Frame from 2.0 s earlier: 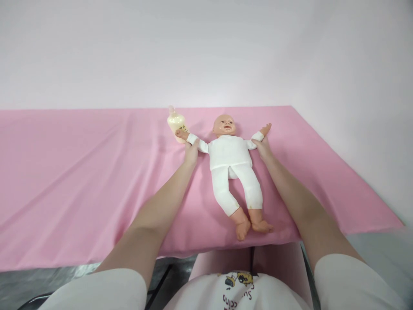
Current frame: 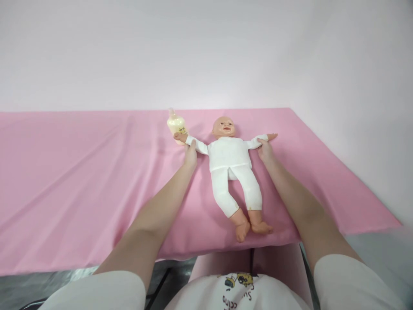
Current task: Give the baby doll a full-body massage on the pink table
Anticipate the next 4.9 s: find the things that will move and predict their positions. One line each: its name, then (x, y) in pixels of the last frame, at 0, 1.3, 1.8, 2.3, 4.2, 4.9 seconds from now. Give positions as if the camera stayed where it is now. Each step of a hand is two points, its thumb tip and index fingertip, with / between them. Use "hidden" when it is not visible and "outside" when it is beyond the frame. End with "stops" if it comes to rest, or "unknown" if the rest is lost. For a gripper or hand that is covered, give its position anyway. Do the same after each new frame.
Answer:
right hand: (257, 139)/(260, 135) (247, 140)/(250, 130) (255, 140)/(256, 136) (254, 137)/(268, 122) (252, 138)/(257, 125) (243, 147)/(237, 140)

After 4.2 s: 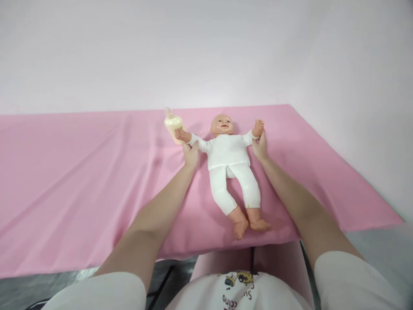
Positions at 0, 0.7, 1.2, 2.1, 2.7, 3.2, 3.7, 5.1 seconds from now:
left hand: (197, 141)/(191, 136) (211, 148)/(211, 140) unknown
right hand: (251, 136)/(256, 123) (242, 146)/(236, 138) unknown

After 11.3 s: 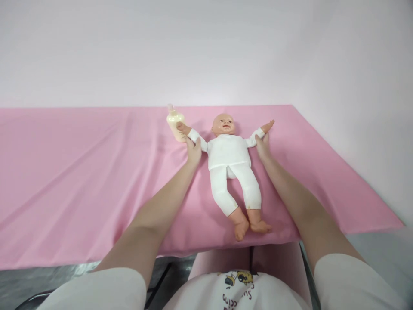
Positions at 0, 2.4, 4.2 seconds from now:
left hand: (199, 137)/(192, 132) (210, 145)/(213, 136) (208, 145)/(211, 136)
right hand: (255, 134)/(262, 123) (245, 143)/(240, 135) (246, 144)/(241, 135)

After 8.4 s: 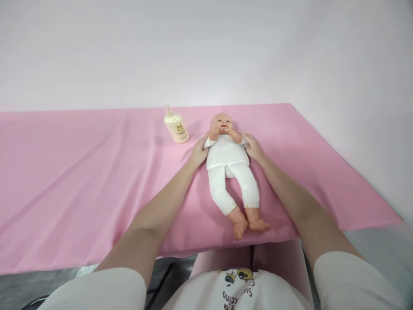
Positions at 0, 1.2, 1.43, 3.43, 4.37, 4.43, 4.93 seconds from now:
left hand: (211, 147)/(212, 134) (202, 144)/(192, 134) (208, 146)/(206, 135) (206, 144)/(203, 134) (203, 142)/(189, 131) (201, 141)/(188, 131) (197, 141)/(186, 131)

